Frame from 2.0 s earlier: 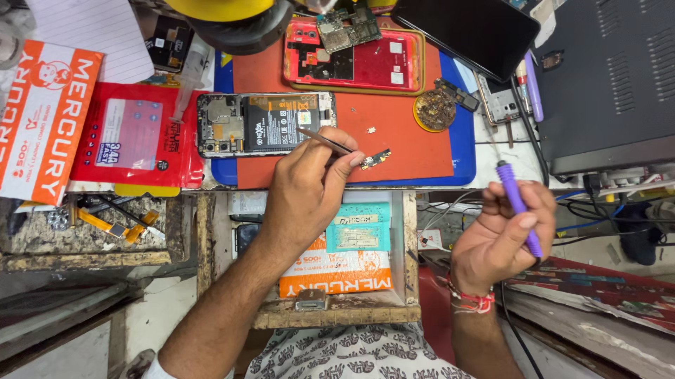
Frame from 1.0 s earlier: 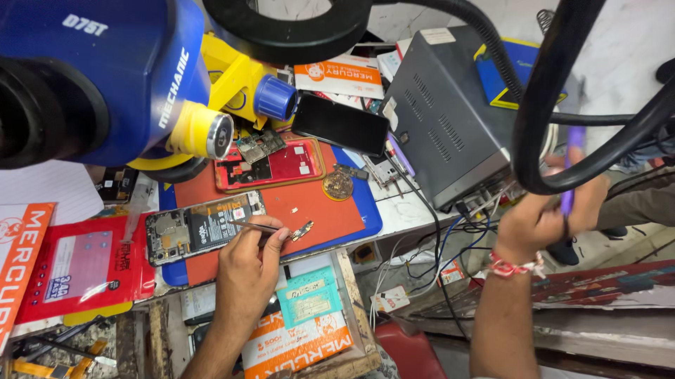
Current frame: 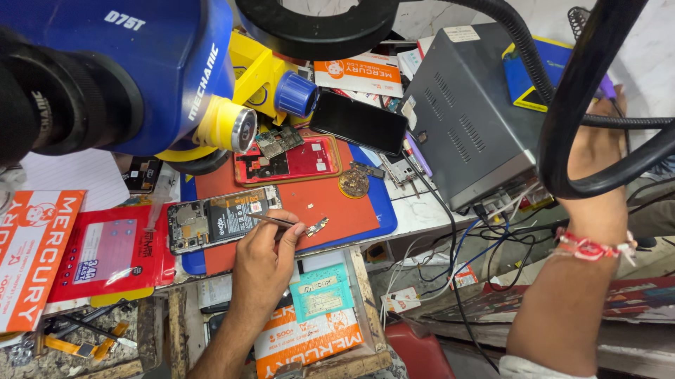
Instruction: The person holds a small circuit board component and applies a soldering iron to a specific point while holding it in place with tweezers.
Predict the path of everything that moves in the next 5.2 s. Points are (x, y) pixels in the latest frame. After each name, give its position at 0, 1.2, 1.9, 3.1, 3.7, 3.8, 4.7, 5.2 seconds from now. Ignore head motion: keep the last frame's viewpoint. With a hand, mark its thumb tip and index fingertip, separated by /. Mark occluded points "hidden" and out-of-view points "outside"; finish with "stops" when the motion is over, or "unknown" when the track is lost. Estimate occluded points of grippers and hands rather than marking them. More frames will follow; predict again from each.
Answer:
metal tweezers: (274, 220) (420, 197) (432, 202) (367, 258) (356, 267) stops
round yellow flux tin: (353, 183) (353, 183) (352, 193) (304, 266) stops
left hand: (300, 225)/(295, 224) (351, 240)/(324, 215) (364, 205)/(338, 179) (312, 282)/(289, 244) (309, 280)/(295, 245) (309, 279)/(294, 244) (314, 281)/(299, 246) (313, 282)/(300, 247)
right hand: (554, 133)/(577, 90) (418, 194)/(410, 185) (420, 194)/(424, 192) (347, 257)/(354, 249) (328, 259)/(332, 252) stops

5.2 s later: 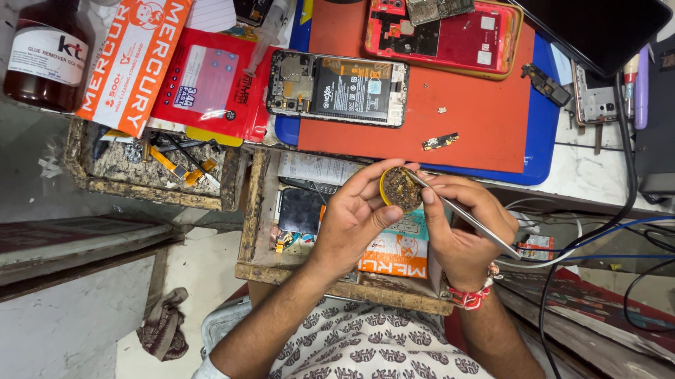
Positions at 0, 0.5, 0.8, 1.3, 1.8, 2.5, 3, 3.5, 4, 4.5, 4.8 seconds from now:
metal tweezers: (464, 214) (464, 214) (466, 212) (467, 213) (467, 209) (545, 228) (599, 284) (559, 262) (533, 243) (528, 233) (537, 231)
round yellow flux tin: (402, 188) (402, 188) (402, 188) (401, 187) (401, 189) (415, 205) (535, 105) stops
small narrow circuit board: (440, 141) (440, 141) (440, 141) (440, 141) (440, 141) (440, 141) (440, 141) (440, 141) (446, 146) (456, 140) (453, 146)
left hand: (401, 209)/(400, 161) (402, 209)/(400, 160) (402, 209)/(401, 160) (401, 208)/(400, 159) (400, 209)/(400, 161) (431, 229)/(406, 184) (545, 140)/(538, 90) (444, 164)/(428, 132) (441, 179)/(450, 133) (444, 170)/(459, 141) (444, 168)/(454, 149)
right hand: (428, 187)/(437, 189) (428, 187)/(439, 187) (428, 187)/(438, 187) (427, 188)/(439, 188) (431, 190)/(442, 188) (537, 213)/(538, 209) (593, 263)/(598, 263) (538, 241)/(549, 239) (525, 231)/(537, 211) (515, 214)/(524, 204) (514, 209)/(524, 211)

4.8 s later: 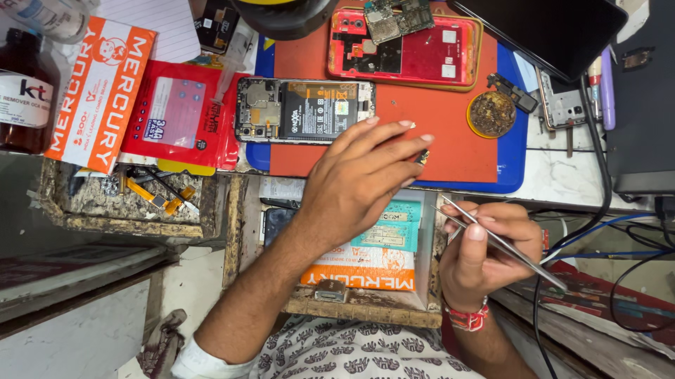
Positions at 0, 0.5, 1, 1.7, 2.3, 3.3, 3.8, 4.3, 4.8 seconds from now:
metal tweezers: (503, 242) (479, 246) (461, 244) (456, 245) (459, 246) (473, 236) (467, 231) stops
small narrow circuit board: (422, 159) (415, 172) (415, 173) (415, 175) (416, 175) (420, 180) (420, 181) hidden hidden
left hand: (409, 186)/(417, 167) (417, 199)/(416, 150) (415, 201)/(413, 152) (416, 202)/(412, 153) (418, 203)/(411, 154) (416, 198)/(416, 165) (415, 198)/(415, 165) unknown
right hand: (479, 222)/(490, 222) (452, 218)/(465, 216) (435, 214)/(446, 211) (430, 214)/(440, 211) (435, 215)/(447, 212) (450, 213)/(464, 217) (446, 208)/(463, 204) stops

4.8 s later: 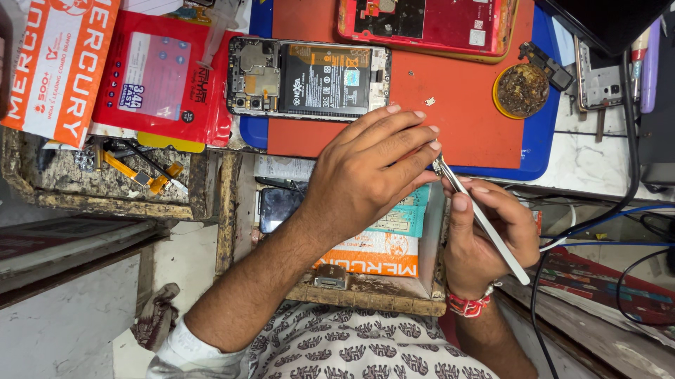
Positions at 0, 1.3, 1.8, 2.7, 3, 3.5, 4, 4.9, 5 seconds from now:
metal tweezers: (482, 220) (467, 225) (466, 226) (467, 226) (470, 229) (470, 228) (471, 227) (476, 236) (486, 239)
right hand: (461, 193)/(482, 192) (440, 200)/(435, 211) (437, 200)/(432, 209) (446, 201)/(437, 209) (449, 203)/(439, 212) (446, 202)/(439, 210) (449, 202)/(438, 209) (453, 221)/(450, 211) (465, 217)/(457, 212)

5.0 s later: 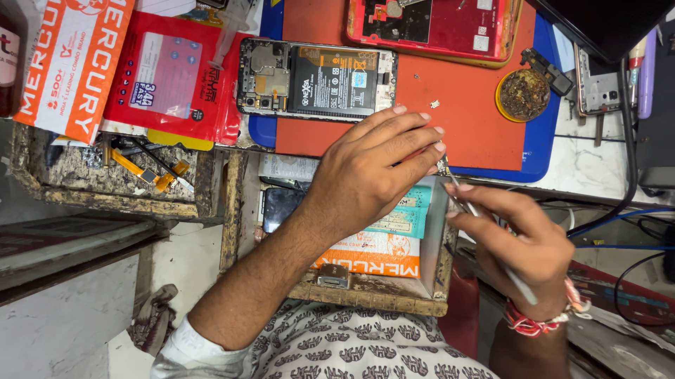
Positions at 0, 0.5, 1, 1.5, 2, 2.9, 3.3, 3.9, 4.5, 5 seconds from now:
metal tweezers: (489, 240) (506, 216) (497, 217) (481, 225) (474, 226) (471, 227) (475, 227) (539, 229) (577, 187) hidden
right hand: (469, 219)/(461, 213) (483, 191)/(491, 185) (472, 189)/(481, 183) (459, 195)/(470, 190) (451, 197)/(460, 194) (447, 199)/(458, 195) (453, 198)/(467, 192) (513, 191)/(530, 185) (572, 166)/(578, 142) (539, 175)/(580, 133)

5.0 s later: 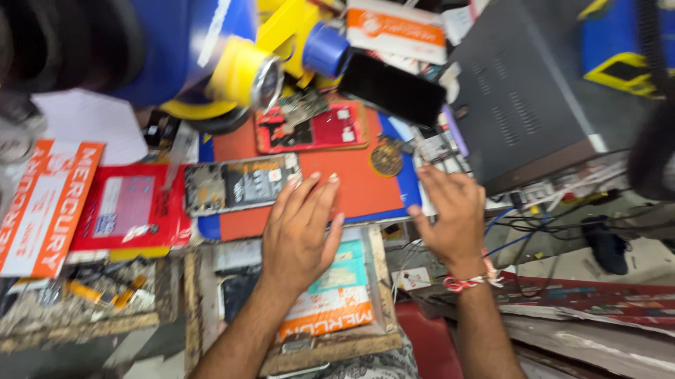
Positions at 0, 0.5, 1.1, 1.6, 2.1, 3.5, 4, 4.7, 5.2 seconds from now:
purple soldering iron: hidden outside outside (589, 153) (477, 268) (482, 251) (460, 250) (433, 248) (420, 235)
thin solder wire: hidden hidden hidden hidden hidden (434, 236) hidden hidden (387, 244)
left hand: (340, 217)/(333, 181) (342, 219)/(337, 183) (345, 224)/(344, 190) (381, 255)/(392, 235) (403, 302)/(414, 303) (401, 262)/(422, 250) (370, 251)/(377, 238) (386, 280)/(386, 273) (372, 254)/(368, 236)
right hand: (411, 202)/(422, 170) (633, 221)/(636, 186) outside unknown

